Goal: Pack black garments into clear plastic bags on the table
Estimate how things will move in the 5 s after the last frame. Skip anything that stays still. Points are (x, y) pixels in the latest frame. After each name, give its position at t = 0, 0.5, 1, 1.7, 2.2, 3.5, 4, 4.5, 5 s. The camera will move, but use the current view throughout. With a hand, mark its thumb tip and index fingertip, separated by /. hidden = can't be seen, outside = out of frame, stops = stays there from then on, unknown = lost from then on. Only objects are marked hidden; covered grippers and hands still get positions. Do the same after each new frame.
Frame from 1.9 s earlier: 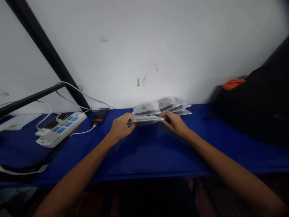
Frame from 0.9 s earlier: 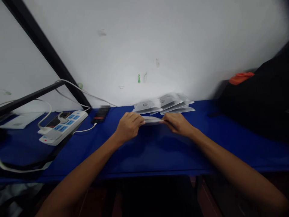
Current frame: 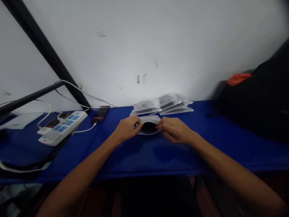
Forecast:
clear plastic bag: (149, 122) (149, 121) (146, 124) (145, 122) (143, 122) (144, 116) stops
black garment: (149, 127) (148, 132) (150, 147) (151, 146) (151, 146) (150, 133) (150, 139) (151, 141) (150, 142)
left hand: (143, 123)/(139, 126) (145, 127)/(142, 127) (139, 134)/(145, 127) (147, 134)/(147, 121) (153, 127)/(151, 117) (155, 142)/(155, 122) (133, 143)/(137, 127) (121, 133)/(126, 125) (125, 128)/(127, 119)
right hand: (163, 129)/(159, 131) (151, 129)/(147, 127) (156, 150)/(147, 141) (157, 147)/(147, 140) (158, 148)/(146, 142) (156, 133)/(145, 128) (183, 136)/(171, 137) (191, 135)/(181, 134) (182, 128)/(181, 129)

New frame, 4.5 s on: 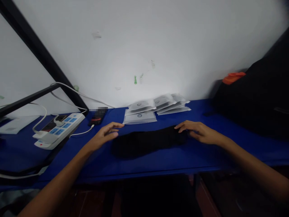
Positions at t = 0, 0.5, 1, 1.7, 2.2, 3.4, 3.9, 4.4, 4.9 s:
black garment: (149, 142) (147, 143) (149, 139) (152, 137) (154, 147) (154, 153) stops
clear plastic bag: (141, 106) (141, 106) (141, 106) (141, 106) (141, 106) (141, 110) (136, 126) (147, 120) (148, 118)
black garment: hidden hidden hidden hidden hidden hidden hidden (146, 122) (152, 119)
left hand: (119, 134)/(124, 127) (123, 129)/(124, 120) (130, 124)/(130, 121) (128, 141)/(127, 140) (143, 159)/(144, 133) (143, 120)/(143, 111) (146, 128)/(149, 123) (133, 114)/(132, 114) (133, 114)/(132, 114)
right hand: (188, 134)/(179, 133) (179, 128)/(178, 129) (171, 115)/(170, 110) (185, 132)/(187, 131) (169, 154)/(162, 131) (151, 111)/(150, 110) (156, 127)/(154, 127) (164, 112)/(163, 112) (162, 115)/(166, 115)

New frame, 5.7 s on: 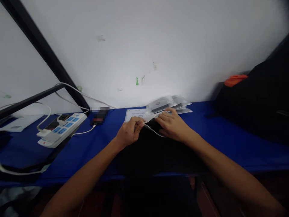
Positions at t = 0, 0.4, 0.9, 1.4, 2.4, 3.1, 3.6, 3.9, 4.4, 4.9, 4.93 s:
clear plastic bag: (152, 121) (140, 116) (147, 120) (147, 124) (144, 117) (141, 114) (140, 110) (137, 112) stops
black garment: (155, 126) (165, 110) (163, 112) (165, 132) (162, 131) (160, 129) (161, 127) (154, 128) (154, 131) (155, 135) (155, 135)
left hand: (143, 125)/(143, 122) (132, 115)/(132, 111) (148, 129)/(145, 114) (145, 135)/(145, 123) (149, 126)/(146, 113) (137, 120)/(140, 116) (140, 117)/(140, 113) (143, 114)/(144, 105) (137, 134)/(139, 117) (123, 134)/(126, 129) (125, 135)/(127, 129)
right hand: (162, 126)/(155, 123) (175, 113)/(177, 106) (173, 114)/(171, 109) (173, 139)/(166, 136) (170, 138)/(165, 136) (169, 138)/(164, 135) (166, 129)/(157, 126) (162, 127)/(147, 125) (175, 128)/(166, 126) (191, 136)/(181, 137) (192, 136)/(182, 137)

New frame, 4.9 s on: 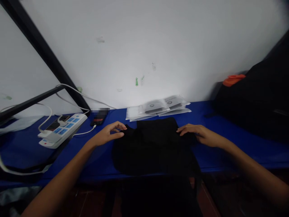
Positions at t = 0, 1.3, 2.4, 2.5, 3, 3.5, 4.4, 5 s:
black garment: (154, 134) (156, 131) (154, 146) (153, 145) (154, 147) (156, 148) stops
clear plastic bag: (154, 106) (154, 106) (154, 106) (154, 106) (154, 106) (154, 106) (154, 106) (145, 121)
left hand: (125, 135)/(127, 129) (137, 121)/(136, 120) (142, 161)/(142, 132) (141, 167)/(143, 135) unknown
right hand: (191, 135)/(181, 136) (173, 117)/(170, 112) (165, 163)/(159, 136) (167, 167)/(159, 139) unknown

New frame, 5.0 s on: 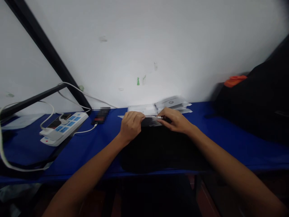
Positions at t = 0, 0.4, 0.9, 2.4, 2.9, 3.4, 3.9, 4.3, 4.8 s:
clear plastic bag: (147, 120) (137, 122) (152, 114) (148, 111) (143, 111) stops
black garment: hidden hidden (150, 116) (156, 116) (154, 124) (154, 125) (157, 132) (158, 133) (158, 135)
left hand: (142, 118)/(145, 118) (153, 127)/(155, 126) (136, 111)/(135, 111) (140, 117)/(138, 113) (136, 117)/(134, 117) (146, 134)/(149, 112) (133, 142)/(142, 127) (126, 141)/(127, 134) (131, 130)/(128, 133)
right hand: (159, 121)/(158, 119) (156, 126)/(154, 128) (169, 107)/(170, 110) (166, 120)/(157, 113) (166, 125)/(154, 118) (166, 125)/(152, 117) (188, 129)/(177, 125) (197, 132)/(186, 127) (188, 140)/(182, 134)

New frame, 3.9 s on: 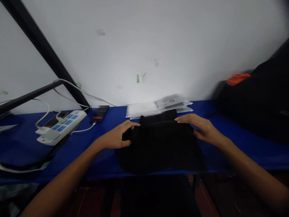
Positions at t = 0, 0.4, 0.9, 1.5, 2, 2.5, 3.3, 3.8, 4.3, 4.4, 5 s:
black garment: (157, 132) (159, 133) (159, 135) (161, 131) (159, 131) (162, 136) (160, 141) (160, 145) stops
clear plastic bag with black garment: (172, 101) (172, 101) (172, 101) (172, 101) (172, 101) (172, 101) (172, 101) (172, 101) (164, 109) (154, 117) (149, 119)
left hand: (133, 142)/(141, 127) (125, 141)/(126, 133) (130, 130)/(127, 133) (146, 124)/(145, 123) (142, 132)/(139, 127) (133, 141)/(136, 140) (146, 159)/(146, 130) (157, 140)/(154, 122) (154, 126)/(156, 116) (152, 125)/(156, 118) (150, 123)/(151, 118)
right hand: (188, 128)/(177, 124) (198, 131)/(186, 127) (188, 140)/(182, 133) (178, 114)/(175, 115) (174, 128)/(173, 124) (196, 145)/(197, 142) (172, 146)/(166, 126) (178, 105)/(173, 102) (165, 115)/(160, 110) (160, 121)/(155, 118) (163, 121)/(163, 121)

